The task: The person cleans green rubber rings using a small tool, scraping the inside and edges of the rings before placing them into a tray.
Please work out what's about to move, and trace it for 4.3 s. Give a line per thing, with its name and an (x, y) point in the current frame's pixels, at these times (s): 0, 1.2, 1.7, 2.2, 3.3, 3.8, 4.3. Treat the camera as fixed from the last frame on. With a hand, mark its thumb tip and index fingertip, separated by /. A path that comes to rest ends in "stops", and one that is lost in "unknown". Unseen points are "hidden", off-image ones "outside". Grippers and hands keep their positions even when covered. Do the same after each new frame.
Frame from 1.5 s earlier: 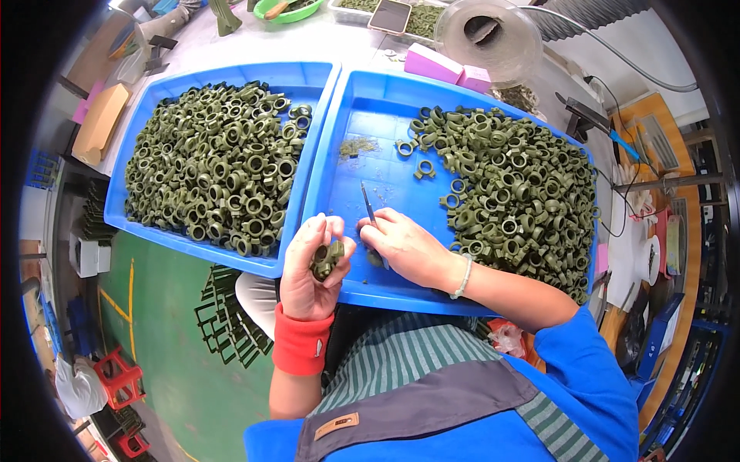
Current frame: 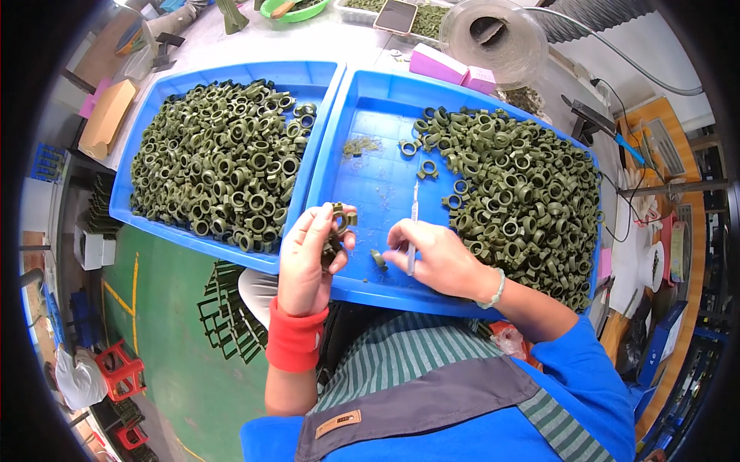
metal scalpel: (414, 226) (458, 203) (453, 231) (461, 214) (443, 226) (449, 236) (420, 226)
handful of green rubber rings: (335, 236) (347, 245) (344, 247) (343, 244) (362, 260) (350, 251) (345, 243)
green rubber ring: (378, 259) (382, 240) (381, 240) (380, 231) (389, 285) (382, 269) (386, 239)
left hand: (325, 212)/(337, 220) (368, 237)/(374, 229) (367, 233)/(372, 229) (364, 229)/(369, 223) (391, 261)/(394, 263) (378, 248)/(382, 251) (371, 234)/(374, 223)
right hand: (388, 258)/(395, 241) (450, 203)/(430, 205) (429, 231)/(426, 233) (429, 215)/(415, 197) (430, 231)/(420, 240) (429, 242)/(421, 251) (400, 251)/(398, 230)

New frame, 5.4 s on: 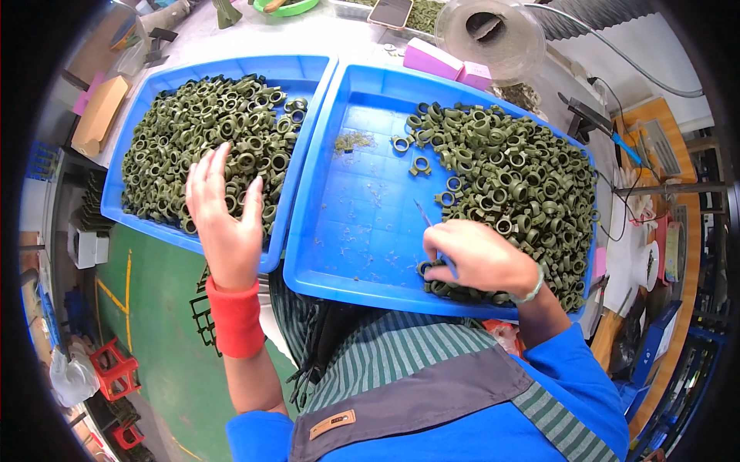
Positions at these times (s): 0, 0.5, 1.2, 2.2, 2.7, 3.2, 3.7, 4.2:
metal scalpel: (436, 239) (428, 214) (453, 202) (443, 251) (436, 225) (434, 247) (439, 219) (453, 205)
green rubber ring: (425, 270) (411, 241) (393, 237) (384, 223) (388, 225) (364, 232) (363, 241) (361, 249)
left hand: (252, 181)/(231, 147) (379, 251)/(380, 222) (377, 235)/(388, 220) (378, 239)/(370, 221) (379, 242)/(369, 226) (353, 233)/(356, 215) (399, 239)/(404, 228) (391, 234)/(395, 230)
right hand: (433, 269)/(435, 251) (411, 253)/(418, 233) (444, 193)/(415, 185) (443, 280)/(443, 263) (426, 246)/(428, 234) (436, 272)/(439, 264) (424, 236)/(421, 231) (443, 219)/(427, 198)

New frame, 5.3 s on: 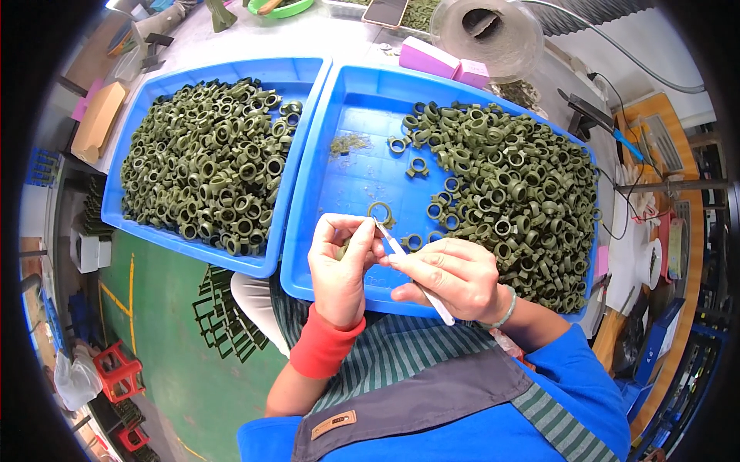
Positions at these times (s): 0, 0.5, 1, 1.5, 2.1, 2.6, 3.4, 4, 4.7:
metal scalpel: (414, 271) (470, 215) (444, 204) (420, 220) (449, 198) (437, 211) (460, 209) (465, 215) (433, 221)
green rubber ring: (346, 248) (348, 262) (358, 265) (330, 261) hidden hidden hidden hidden hidden
green rubber ring: (379, 214) (392, 224) (402, 230) (353, 220) hidden hidden hidden hidden hidden
green rubber ring: (413, 243) (413, 243) (413, 243) (413, 245) (407, 233) (400, 235) (392, 245) (366, 225) (403, 245)
left hand: (368, 225)/(364, 222) (381, 240)/(374, 227) (387, 248)/(382, 230) (337, 228)/(345, 206) (405, 252)/(396, 236) (395, 249)/(397, 239) (382, 242)/(395, 229) (351, 224)/(366, 210) (390, 244)/(393, 232)
right hand: (397, 293)/(399, 257) (453, 206)/(434, 187) (418, 234)/(415, 212) (418, 241)/(419, 233) (424, 229)/(434, 220) (424, 221)/(411, 206) (457, 205)/(439, 215) (439, 215)/(422, 218) (417, 236)/(411, 219)

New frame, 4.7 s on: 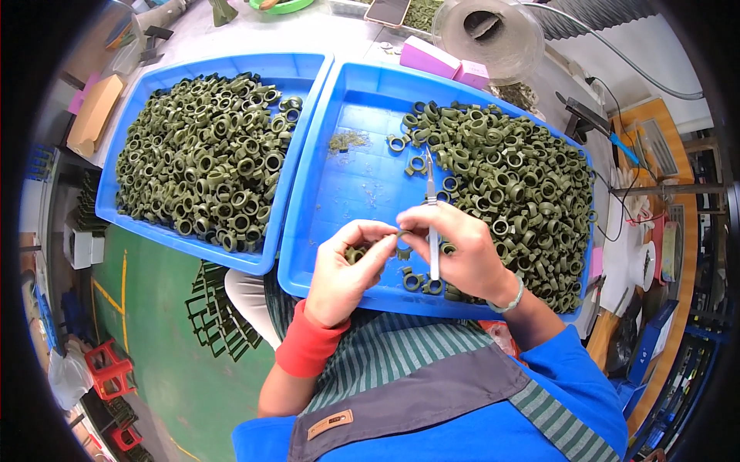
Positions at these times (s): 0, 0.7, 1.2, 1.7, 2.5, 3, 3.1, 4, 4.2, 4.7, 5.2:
metal scalpel: (432, 219) (442, 255) (439, 209) (434, 214) (417, 228) (452, 215) (458, 218) (455, 228) (454, 233) (448, 244) (459, 226)
green rubber ring: (402, 243) (378, 223) (400, 226) (398, 230) hidden hidden hidden hidden hidden hidden hidden
green rubber ring: (410, 281) (410, 281) (410, 281) (410, 281) (402, 256) (374, 238) (370, 236) (382, 239) (378, 232) (383, 222) (383, 256)
left hand: (390, 242)/(392, 230) (365, 225)/(366, 221) (384, 244)/(379, 229) (389, 245)/(385, 228) (373, 244)/(369, 221) (364, 231)/(366, 214) (357, 228)/(357, 213) (369, 235)/(370, 217) (363, 230)/(361, 212) (370, 226)/(365, 211) (376, 242)/(386, 233)
right hand: (417, 235)/(411, 217) (415, 263)/(419, 244) (430, 218)/(418, 198) (414, 238)/(415, 219) (407, 259)/(407, 241) (445, 216)/(427, 202) (455, 215)/(435, 213) (435, 226)/(428, 224) (432, 231)/(427, 229) (431, 243)/(427, 231) (458, 219)/(437, 233)

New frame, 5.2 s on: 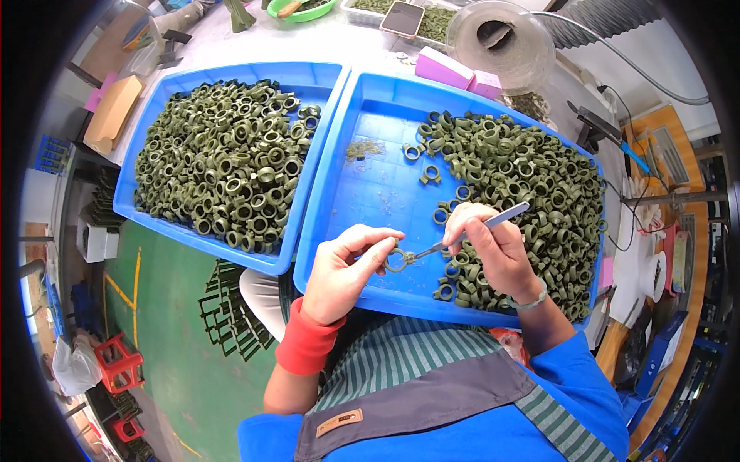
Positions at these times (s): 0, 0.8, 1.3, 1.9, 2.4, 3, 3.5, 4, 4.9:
metal scalpel: (469, 232) (440, 232) (456, 221) (449, 226) (439, 213) (470, 210) (466, 229) (466, 248) (428, 216)
green rubber ring: (397, 260) (412, 241) (386, 233) hidden hidden (370, 250) (367, 257) (356, 247) (362, 248)
green rubber ring: hidden hidden hidden hidden (429, 238) (415, 244) (407, 264) (398, 237) (409, 235)
left hand: (390, 246)/(400, 238) (391, 246)/(391, 226) (374, 237)/(373, 223) (416, 228)/(419, 219) (417, 246)/(424, 235) (399, 240)/(401, 232) (397, 246)/(405, 243) (384, 232)/(386, 224) (393, 244)/(391, 224)
right hand: (469, 225)/(448, 239) (421, 253)/(419, 230) (450, 240)/(451, 225) (451, 232)/(443, 222) (447, 238)/(423, 215) (465, 212)/(443, 197) (461, 226)/(445, 236) (441, 252)/(436, 244) (432, 245)/(427, 232)

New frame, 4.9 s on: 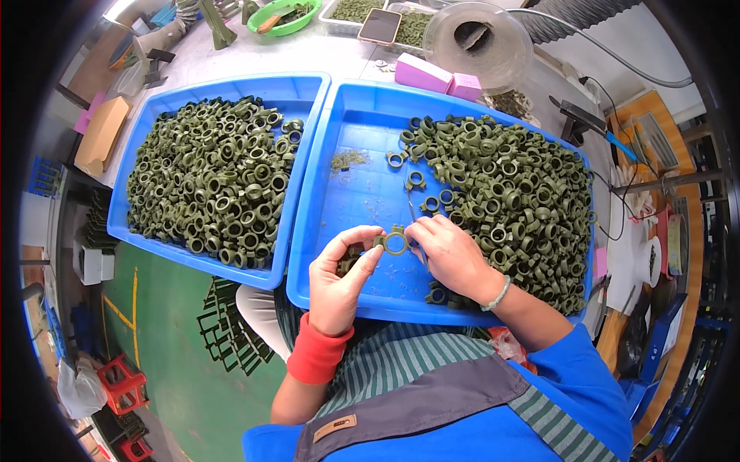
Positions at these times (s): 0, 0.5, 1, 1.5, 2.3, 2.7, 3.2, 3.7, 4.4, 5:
metal scalpel: (414, 222) (429, 218) (439, 220) (438, 222) (435, 220) (433, 224) (431, 234) (415, 235) (429, 221) (435, 218)
green rubber ring: (395, 243) (366, 271) hidden hidden hidden hidden hidden hidden hidden hidden
green rubber ring: (404, 235) (402, 238) (399, 247) (397, 249) (394, 241) (377, 240) (355, 262) hidden hidden hidden
green rubber ring: hidden hidden hidden hidden hidden hidden (422, 244) (411, 257) (397, 240) (401, 246)
left hand: (380, 253)/(377, 233) (369, 242)/(376, 229) (385, 249)/(392, 243) (380, 246)/(401, 244) (390, 255)/(383, 235) (366, 240)/(365, 224) (359, 233)/(363, 234) (369, 237)/(371, 233) (388, 251)/(383, 237) (389, 250)/(385, 240)
right hand: (420, 250)/(414, 238) (404, 255)/(412, 232) (416, 248)/(417, 230) (415, 248)/(420, 236) (419, 244)/(424, 230) (435, 243)/(431, 232) (426, 249)/(428, 235) (412, 266)/(413, 247) (409, 256)/(421, 236) (424, 243)/(429, 228)

